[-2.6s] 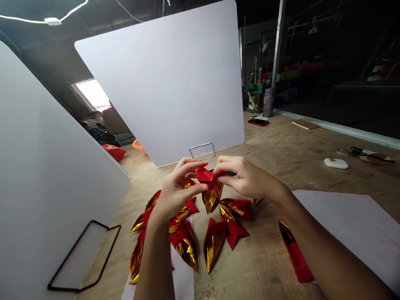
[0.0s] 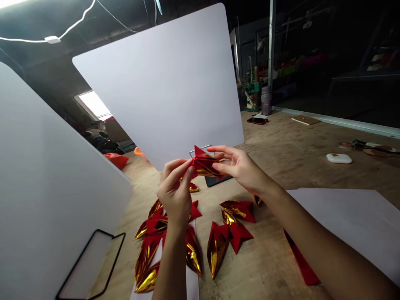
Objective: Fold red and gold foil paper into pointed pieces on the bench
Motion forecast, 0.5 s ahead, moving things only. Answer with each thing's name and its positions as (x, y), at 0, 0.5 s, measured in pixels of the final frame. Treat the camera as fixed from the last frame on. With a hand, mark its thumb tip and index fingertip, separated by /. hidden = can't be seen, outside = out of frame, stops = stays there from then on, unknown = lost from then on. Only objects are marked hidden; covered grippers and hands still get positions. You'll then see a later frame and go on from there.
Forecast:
left hand: (194, 167)/(194, 160) (201, 171)/(199, 159)

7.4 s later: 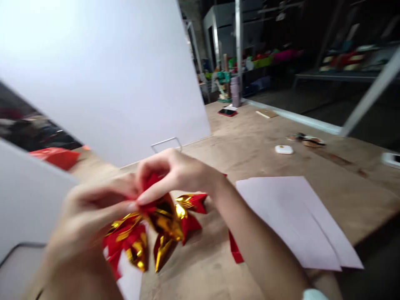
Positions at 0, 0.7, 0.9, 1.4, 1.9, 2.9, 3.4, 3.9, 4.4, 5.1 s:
red and gold foil folded piece: (160, 210) (139, 211) (135, 197) (140, 185) (142, 159) (143, 148) (144, 162) (144, 165) (139, 166) (142, 167)
right hand: (131, 212)/(143, 197) (128, 186)/(137, 175) (133, 175)/(142, 164) (140, 166)/(141, 162) (152, 147)/(155, 150) (165, 147)/(169, 146) (160, 160)/(162, 160) (160, 165)/(158, 169) (157, 164)/(153, 169) (158, 165)/(150, 169)

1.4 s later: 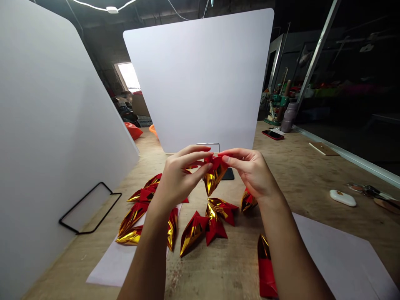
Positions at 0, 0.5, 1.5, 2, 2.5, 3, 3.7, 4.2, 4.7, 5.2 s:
red and gold foil folded piece: (214, 172) (222, 154) (223, 145) (215, 155) (212, 157) (210, 157) (211, 158) (207, 180) (215, 194) (219, 193)
left hand: (215, 164)/(217, 156) (223, 167)/(217, 157) (214, 156)/(205, 149) (204, 156)/(203, 160) (201, 155)/(201, 158) (210, 170)/(208, 162) (213, 172)/(215, 163) (203, 173)/(208, 163) (212, 183)/(214, 186) (216, 180)/(219, 182)
right hand: (220, 158)/(219, 155) (231, 146)/(231, 149) (238, 150)/(241, 149) (227, 158)/(229, 159) (222, 162)/(222, 165) (223, 160)/(221, 163) (223, 162)/(218, 163) (217, 176)/(215, 178) (218, 181)/(216, 184) (220, 179)/(219, 180)

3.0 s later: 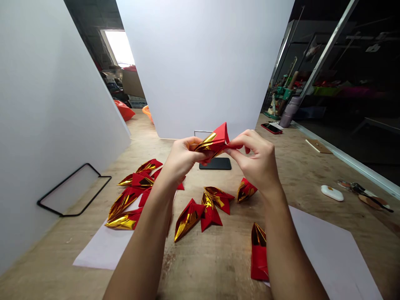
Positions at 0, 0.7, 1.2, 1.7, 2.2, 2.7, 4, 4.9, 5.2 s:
red and gold foil folded piece: (212, 143) (213, 145) (210, 168) (217, 183) (223, 182) (224, 175) outside (215, 275) (220, 277)
red and gold foil folded piece: (259, 253) (259, 253) (259, 253) (259, 253) (259, 253) (259, 253) (259, 253) (269, 254) (260, 276)
left hand: (213, 157)/(210, 149) (215, 159)/(217, 151) (207, 159)/(214, 148) (215, 171)/(216, 174) (220, 168)/(222, 171) (221, 167)/(223, 165) outside (204, 265)/(203, 252) outside/(218, 287)
right hand: (227, 148)/(226, 150) (227, 150)/(223, 150) (220, 164)/(218, 166) (221, 170)/(219, 173) (224, 168)/(223, 168) (225, 161)/(225, 163) outside (290, 276)/(282, 252) (291, 298)/(281, 280)

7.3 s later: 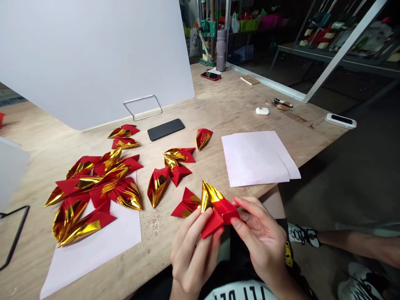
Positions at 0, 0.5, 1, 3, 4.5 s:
red and gold foil folded piece: (216, 209) (215, 207) (213, 202) (272, 126) (272, 126)
left hand: (212, 229)/(216, 233) (207, 224)/(215, 217) (209, 219)/(219, 214) (186, 219)/(181, 198) (184, 219)/(178, 206)
right hand: (236, 217)/(235, 203) (236, 222)/(230, 227) (229, 226)/(225, 233) (251, 221)/(242, 213) (262, 178)/(262, 166)

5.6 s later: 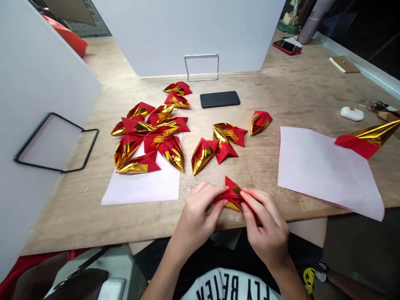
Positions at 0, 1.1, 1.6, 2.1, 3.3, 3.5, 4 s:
red and gold foil folded piece: (366, 139) (363, 134) (289, 195) (242, 221) (231, 282) stops
right hand: (247, 205)/(240, 194) (385, 126)/(399, 104) (341, 235)/(340, 233) (303, 293)/(317, 272) (272, 258)/(262, 248) (268, 271)/(260, 247) (266, 296)/(257, 270)

